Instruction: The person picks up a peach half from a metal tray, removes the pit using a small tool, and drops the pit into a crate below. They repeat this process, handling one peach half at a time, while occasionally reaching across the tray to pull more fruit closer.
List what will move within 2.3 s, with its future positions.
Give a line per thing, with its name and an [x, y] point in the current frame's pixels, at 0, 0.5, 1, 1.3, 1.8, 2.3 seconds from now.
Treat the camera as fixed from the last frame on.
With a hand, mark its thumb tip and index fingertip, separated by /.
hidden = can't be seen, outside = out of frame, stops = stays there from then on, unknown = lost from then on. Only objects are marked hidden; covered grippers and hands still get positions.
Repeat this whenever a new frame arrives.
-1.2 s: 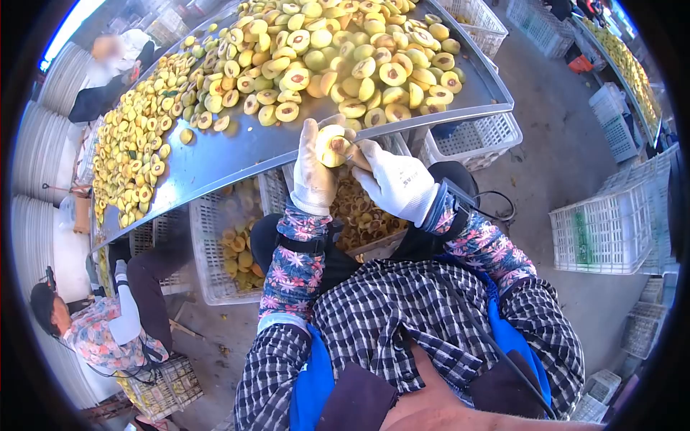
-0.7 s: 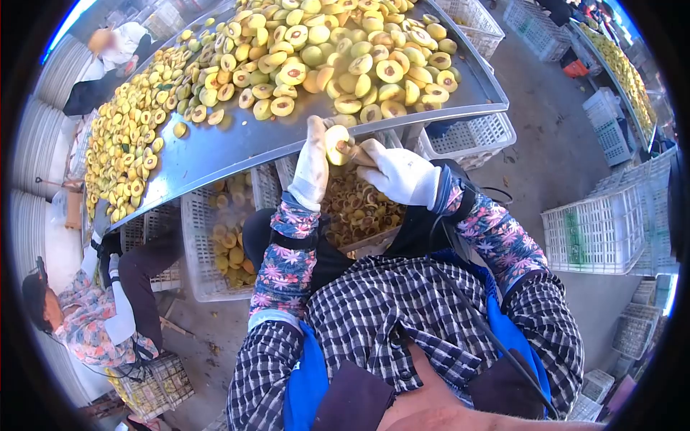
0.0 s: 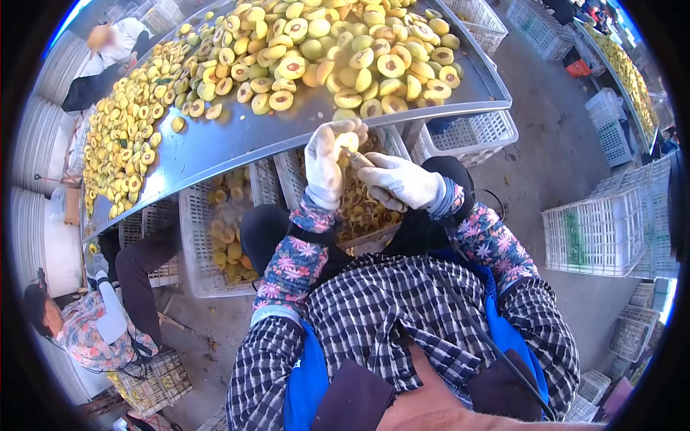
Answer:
small pitting tool: [361, 163] [350, 191] [367, 199] [369, 202] [386, 169] [373, 154]
yellow peach half: [345, 145] [315, 148] hidden hidden hidden hidden
yellow peach half: [281, 100] [281, 100] [281, 100] [295, 108] [323, 125] [347, 143]
reddish-brown peach pit: [346, 151] [329, 181] hidden hidden hidden hidden
left hand: [315, 128]/[348, 125] [281, 126]/[305, 128] [263, 109]/[250, 99] [280, 102]/[278, 95] [323, 110]/[335, 100] [312, 111]/[344, 117]
right hand: [362, 172]/[358, 177] [354, 205]/[351, 214] [379, 210]/[362, 187] [379, 224]/[363, 198] [386, 191]/[393, 179] [371, 170]/[377, 143]

